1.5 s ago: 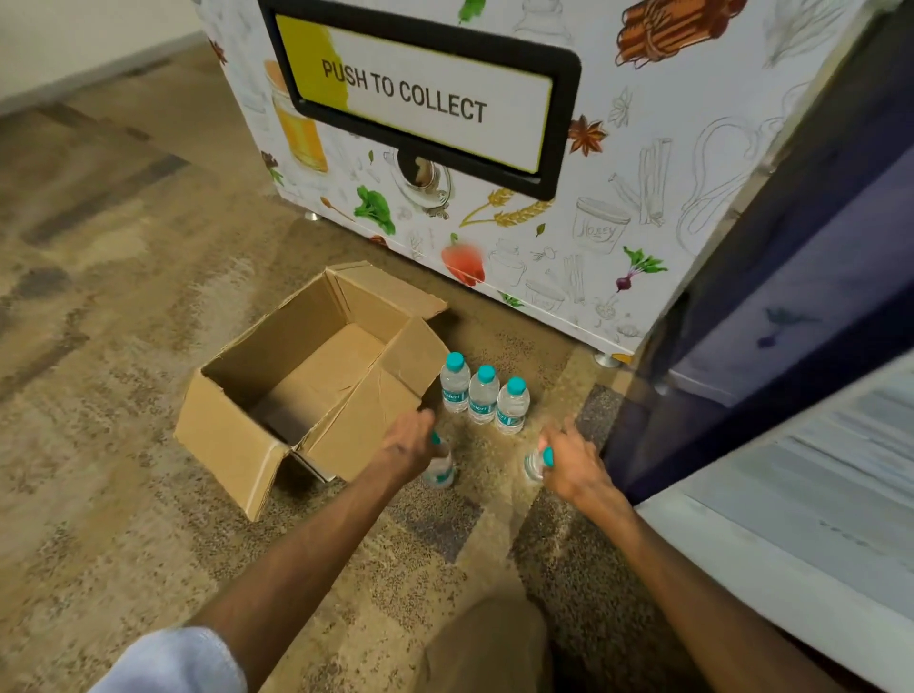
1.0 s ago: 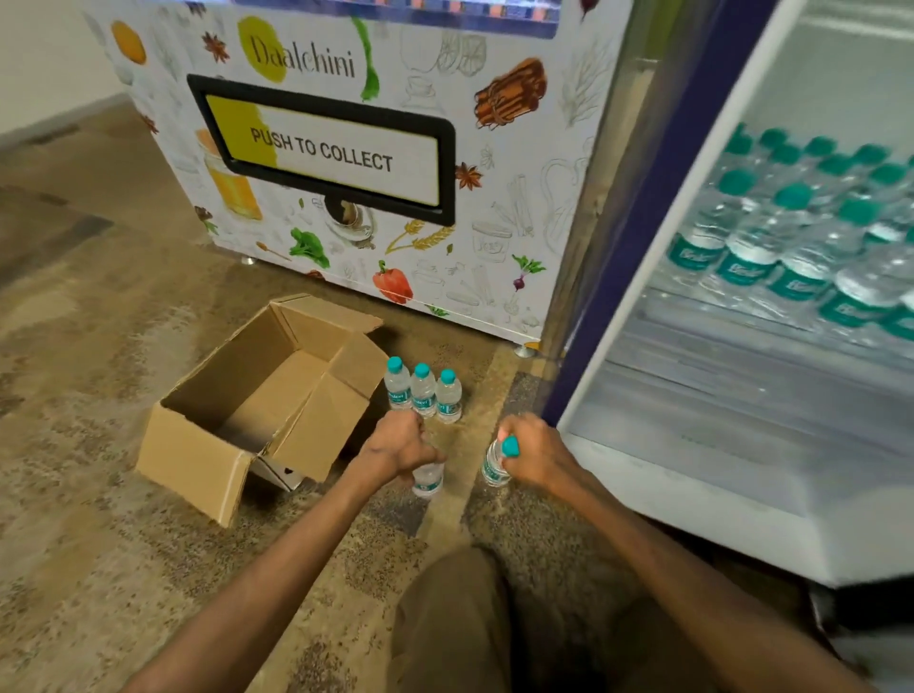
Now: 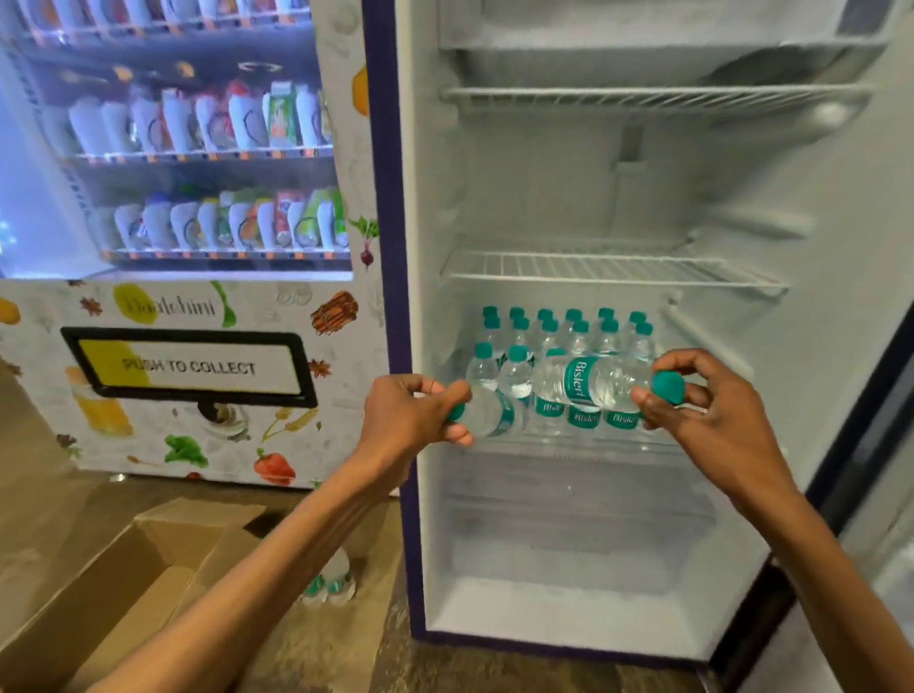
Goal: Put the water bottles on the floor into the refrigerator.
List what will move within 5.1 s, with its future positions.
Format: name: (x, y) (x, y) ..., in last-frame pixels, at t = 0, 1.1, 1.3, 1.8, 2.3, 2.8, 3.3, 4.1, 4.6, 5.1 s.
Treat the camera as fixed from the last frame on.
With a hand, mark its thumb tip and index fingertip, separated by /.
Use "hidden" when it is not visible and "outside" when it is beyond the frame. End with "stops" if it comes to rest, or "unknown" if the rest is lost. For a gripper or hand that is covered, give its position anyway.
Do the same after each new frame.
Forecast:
small water bottle with teal cap: (483, 412) (497, 325) (502, 330) (493, 345) stops
small water bottle with teal cap: (600, 381) (564, 322) (554, 332) (527, 345) (524, 348) (511, 345) stops
small water bottle with teal cap: (314, 586) (314, 586) (314, 586) (314, 586) (314, 586) (314, 586) (312, 579) (309, 567) (316, 598) (346, 611)
small water bottle with teal cap: (338, 577) (338, 577) (338, 577) (338, 577) (338, 577) (338, 577) (335, 575) (330, 572) (343, 588) (382, 617)
left hand: (467, 387)/(457, 401) (501, 315)/(493, 306) (496, 325)/(500, 311) (498, 336)/(497, 324) (501, 331)/(499, 318) (466, 395)/(480, 368) (300, 510)/(308, 492) (302, 562)/(312, 536) (311, 586)/(304, 574) (344, 588)/(335, 588)
right hand: (632, 394)/(650, 374) (568, 318)/(574, 306) (553, 329)/(554, 315) (522, 340)/(513, 325) (512, 340)/(509, 323) (470, 404)/(463, 399) (335, 515)/(328, 503) (332, 565)/(326, 546) (349, 585)/(343, 557) (384, 605)/(375, 584)

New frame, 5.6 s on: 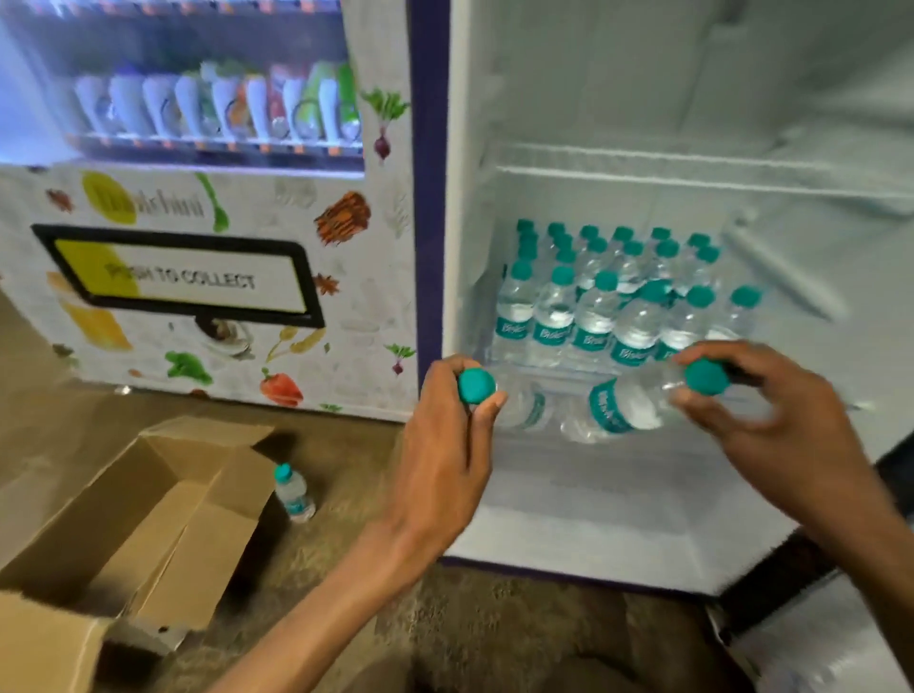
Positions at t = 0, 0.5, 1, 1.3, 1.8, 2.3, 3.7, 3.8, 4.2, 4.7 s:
small water bottle with teal cap: (511, 402) (644, 244) (618, 258) (607, 284) (615, 285) hidden hidden hidden hidden hidden
small water bottle with teal cap: (636, 400) (779, 258) (687, 269) (664, 286) (661, 289) (674, 279) stops
small water bottle with teal cap: (293, 493) (293, 493) (293, 493) (293, 493) (293, 493) (293, 493) (293, 488) (298, 490) (312, 494) (377, 476)
left hand: (500, 393)/(489, 378) (641, 233)/(631, 225) (641, 225)/(627, 218) (632, 262)/(615, 255) (642, 261)/(623, 252) (581, 270)/(599, 251) (291, 510)/(270, 496) (297, 512)/(278, 494) (314, 503)/(298, 495) (368, 497)/(349, 473)
right hand: (669, 395)/(675, 362) (845, 265)/(860, 251) (694, 245)/(702, 225) (663, 275)/(653, 254) (678, 280)/(655, 257) (602, 273)/(588, 261) (283, 477)/(278, 450) (285, 482)/(277, 459) (295, 485)/(293, 465) (347, 457)/(353, 440)

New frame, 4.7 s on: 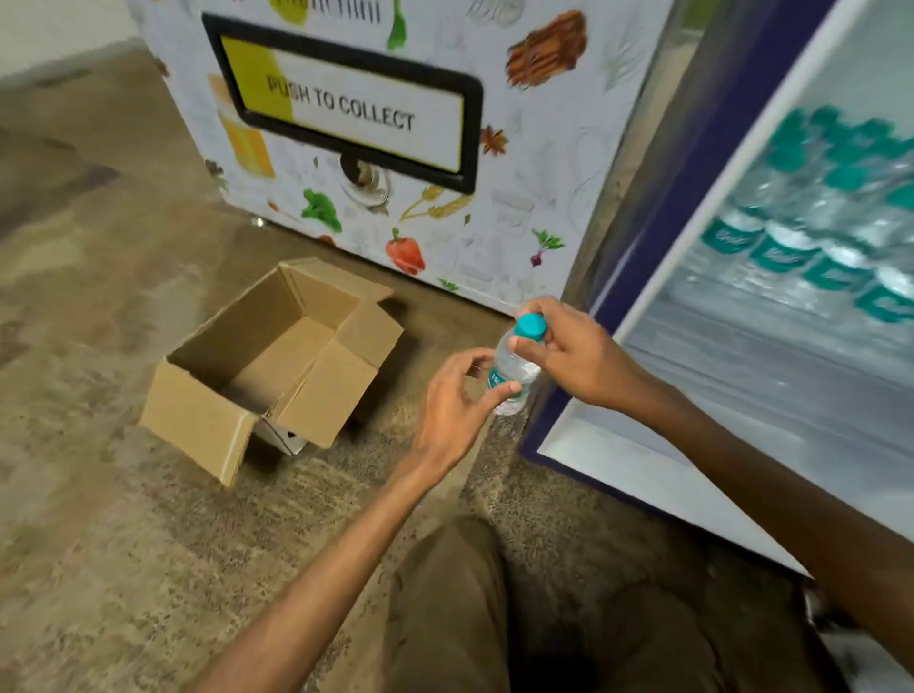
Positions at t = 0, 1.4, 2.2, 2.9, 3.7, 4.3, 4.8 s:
small water bottle with teal cap: (516, 366) outside outside outside outside outside outside
left hand: (520, 385)/(500, 355) outside/(894, 152) outside/(895, 157) outside/(897, 149) outside/(913, 150) (911, 306)/(889, 187) (891, 492)/(848, 366)
right hand: (512, 338)/(519, 321) outside outside outside outside outside outside

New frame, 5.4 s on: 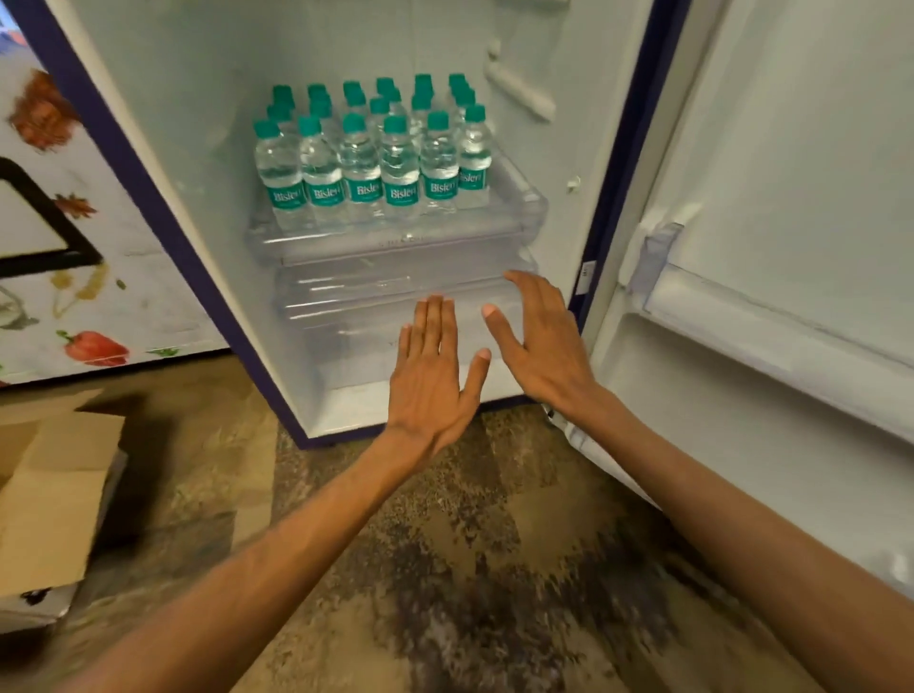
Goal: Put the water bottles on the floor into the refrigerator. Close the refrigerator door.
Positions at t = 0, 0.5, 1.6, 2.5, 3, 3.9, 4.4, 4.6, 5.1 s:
purple refrigerator door: (771, 300) (771, 300) (913, 164) (859, 158) (576, 123) (461, 85) (470, 90) (466, 96) (484, 68)
left hand: (481, 349)/(444, 297) outside unknown
right hand: (492, 306)/(506, 272) outside unknown

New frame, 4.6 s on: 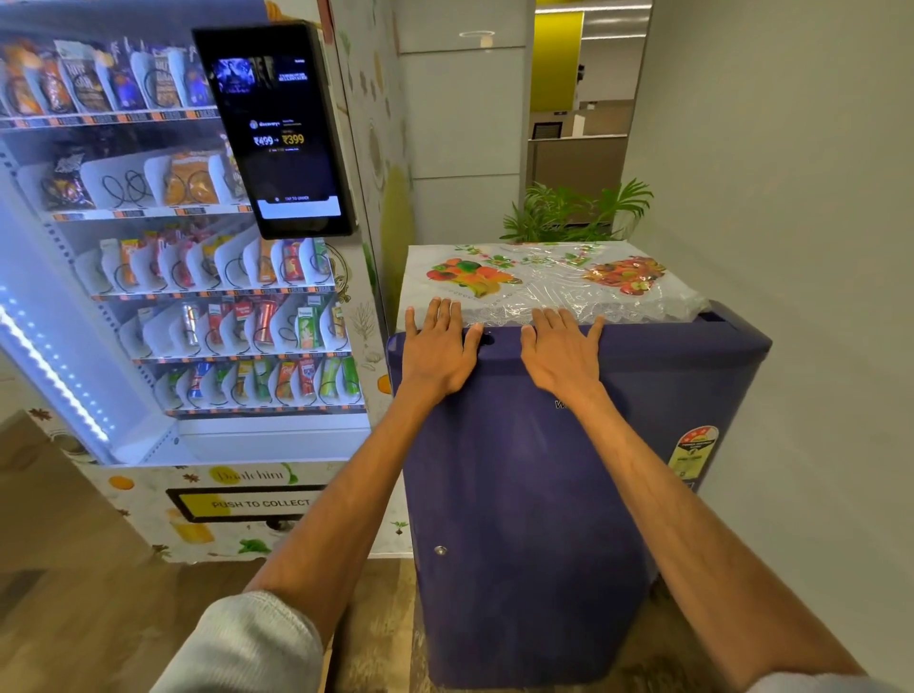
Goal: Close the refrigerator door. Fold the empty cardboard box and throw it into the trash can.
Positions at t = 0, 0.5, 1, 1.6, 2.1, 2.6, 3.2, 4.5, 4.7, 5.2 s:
cardboard box: hidden hidden (266, 668) (266, 668) (266, 668) (266, 668) (260, 666) (74, 543) (64, 514) (75, 540)
left hand: (475, 325)/(452, 299) (465, 341)/(446, 311) (354, 442)/(322, 410) (183, 548)/(154, 531) (161, 632)/(141, 623) outside/(199, 692) outside outside outside outside
right hand: (530, 327)/(539, 311) (532, 331)/(541, 317) (406, 424)/(402, 397) (234, 532)/(236, 504) (204, 604)/(204, 579) (249, 653)/(245, 631) outside outside/(7, 481) (13, 431)/outside (32, 433)/(68, 454)

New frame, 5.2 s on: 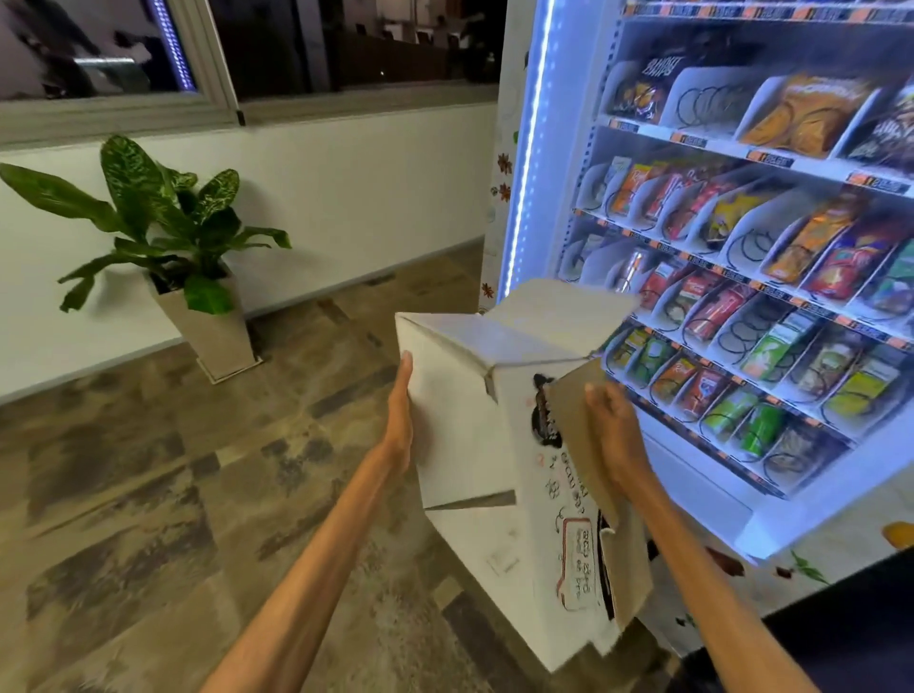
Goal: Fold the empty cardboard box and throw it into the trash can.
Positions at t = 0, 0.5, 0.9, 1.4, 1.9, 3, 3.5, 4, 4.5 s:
cardboard box: (517, 464) (497, 473) (484, 439) (403, 519) (376, 535) outside hidden hidden hidden
left hand: (413, 351)/(444, 356) (432, 387)/(425, 390) (490, 409)/(473, 425) (476, 474)/(463, 470) (351, 578)/(361, 558) outside unknown
right hand: (586, 380)/(580, 406) (531, 432)/(544, 441) (507, 425)/(523, 359) (495, 447)/(491, 441) (488, 516)/(462, 504) outside unknown

